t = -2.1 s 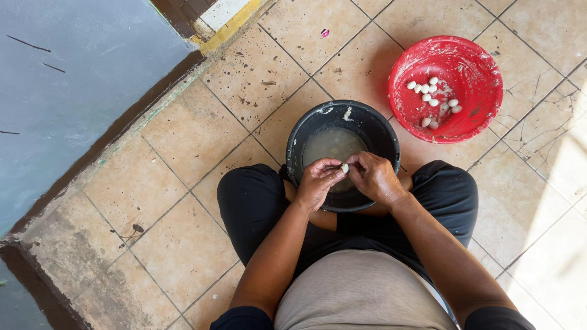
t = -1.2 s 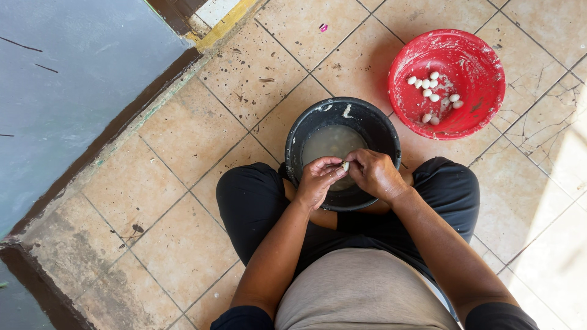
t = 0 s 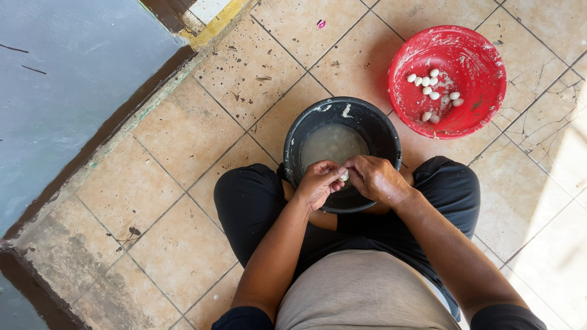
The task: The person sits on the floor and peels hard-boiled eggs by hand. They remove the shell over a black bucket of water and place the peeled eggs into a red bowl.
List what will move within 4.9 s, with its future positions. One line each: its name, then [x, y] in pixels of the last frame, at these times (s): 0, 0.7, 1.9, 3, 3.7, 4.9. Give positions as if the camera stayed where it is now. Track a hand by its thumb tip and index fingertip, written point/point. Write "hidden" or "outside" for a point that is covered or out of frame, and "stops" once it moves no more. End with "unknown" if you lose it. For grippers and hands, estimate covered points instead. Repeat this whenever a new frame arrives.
small hard-boiled quail egg: [344, 175] [345, 170] [345, 164] [345, 166] [337, 164] [346, 174]
left hand: [342, 168]/[342, 170] [337, 164]/[342, 162] [334, 159]/[343, 156] [349, 171]/[348, 158] [335, 164]/[335, 158] [353, 178]/[349, 169]
right hand: [350, 173]/[350, 164] [361, 157]/[359, 155] [355, 162]/[355, 159] [355, 163]/[355, 160] [346, 174]/[348, 163] [353, 173]/[347, 168]

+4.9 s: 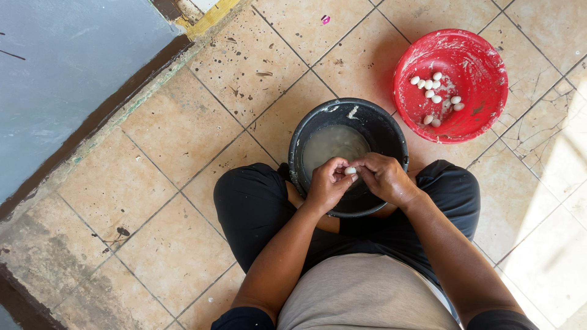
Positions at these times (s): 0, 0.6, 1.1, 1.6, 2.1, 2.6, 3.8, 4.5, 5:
small hard-boiled quail egg: [349, 171] [346, 165] [445, 124] [427, 73] stops
left hand: [357, 175]/[353, 166] [350, 167]/[353, 153] [333, 137]/[331, 130] [327, 139]/[327, 131] [340, 151]/[338, 139] [350, 161]/[347, 150] [343, 165]/[345, 151] stops
right hand: [358, 170]/[352, 165] [366, 159]/[360, 150] [459, 114]/[453, 111] [344, 162]/[341, 162] [346, 158]/[348, 155] [352, 161]/[350, 155] [353, 163]/[352, 156] [353, 160]/[353, 155] [372, 149]/[369, 143]

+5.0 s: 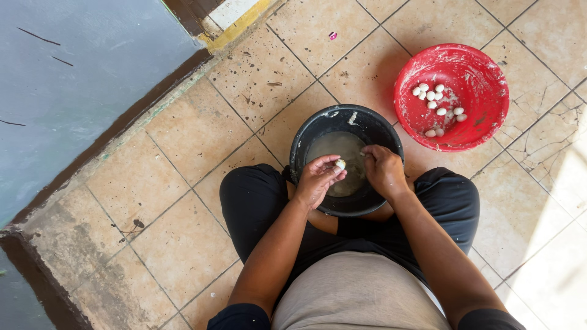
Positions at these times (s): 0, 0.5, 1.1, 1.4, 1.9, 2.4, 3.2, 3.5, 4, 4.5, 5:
small hard-boiled quail egg: [340, 165] [345, 169] [345, 164] [345, 164] [349, 164] [343, 168] [349, 168] [347, 166] [351, 171] stops
left hand: [338, 168]/[340, 158] [346, 175]/[344, 164] [338, 168]/[342, 156] [343, 172]/[341, 158] [338, 168]/[344, 156] [337, 167]/[336, 163] [342, 169]/[342, 163] [343, 168]/[347, 156] [345, 172]/[347, 165] [348, 175]/[350, 165] [345, 171]/[353, 160]
right hand: [366, 153]/[364, 148] [348, 166]/[345, 161] [365, 155]/[361, 152] [344, 167]/[344, 160] [352, 165]/[351, 159] [353, 168]/[354, 159] [352, 164]/[350, 163] [361, 160]/[354, 156] [354, 165]/[351, 161] [352, 165]/[351, 164] [357, 161]/[356, 158]

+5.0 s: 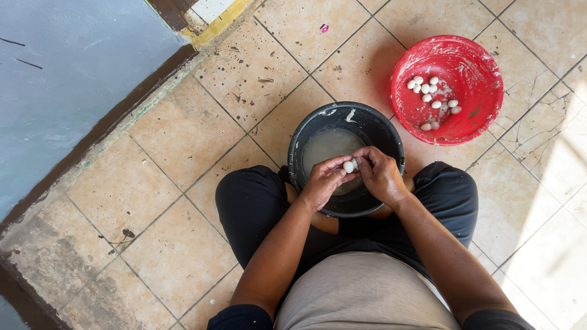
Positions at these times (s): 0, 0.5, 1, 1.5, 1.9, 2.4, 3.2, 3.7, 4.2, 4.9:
small hard-boiled quail egg: [349, 167] [333, 153] [345, 161] [399, 164] [434, 120] [436, 98] stops
small hard-boiled quail egg: hidden hidden hidden hidden hidden hidden [353, 178] [350, 175] [353, 165] [344, 168]
left hand: [345, 169]/[352, 158] [327, 153]/[330, 144] [341, 161]/[341, 153] [348, 159]/[345, 147] [331, 150]/[333, 144] [332, 160]/[334, 152] [352, 179]/[351, 169] [351, 178]/[347, 171] [342, 172]/[344, 161] [347, 173]/[344, 158]
right hand: [358, 159]/[356, 156] [357, 166]/[353, 160] [358, 154]/[356, 153] [401, 151]/[398, 148] [443, 123]/[449, 113] [329, 199]/[326, 196] [356, 176]/[354, 174] [358, 175]/[358, 173] [361, 166]/[359, 163] [374, 154]/[373, 151]

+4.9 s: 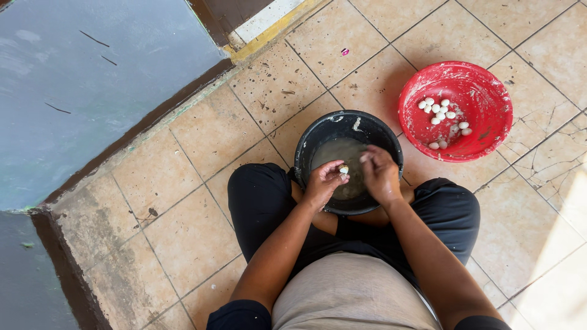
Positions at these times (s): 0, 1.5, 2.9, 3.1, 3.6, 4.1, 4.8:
right hand: [366, 157]/[366, 154] [351, 172]/[353, 168] [347, 178]/[348, 170] [345, 182]/[348, 177] [356, 173]/[358, 168] [346, 171]/[348, 165] [357, 163]/[355, 158]

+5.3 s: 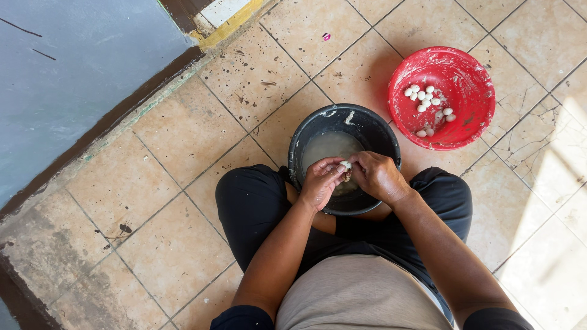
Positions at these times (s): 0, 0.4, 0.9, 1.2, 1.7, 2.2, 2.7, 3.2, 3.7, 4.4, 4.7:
left hand: [341, 167]/[345, 161] [339, 166]/[343, 158] [349, 175]/[347, 159] [351, 175]/[350, 161] [354, 174]/[352, 157] [352, 172]/[350, 156] [354, 173]/[352, 157] [352, 171]/[355, 157] [339, 162]/[348, 157] [342, 159]/[341, 153] [345, 159]/[344, 152]
right hand: [354, 165]/[353, 161] [359, 163]/[357, 161] [367, 160]/[363, 157] [354, 169]/[355, 166] [359, 165]/[360, 160] [372, 158]/[368, 156] [357, 167]/[355, 161] [360, 163]/[361, 160] [369, 163]/[366, 159] [350, 159]/[350, 152] [352, 156]/[352, 152]

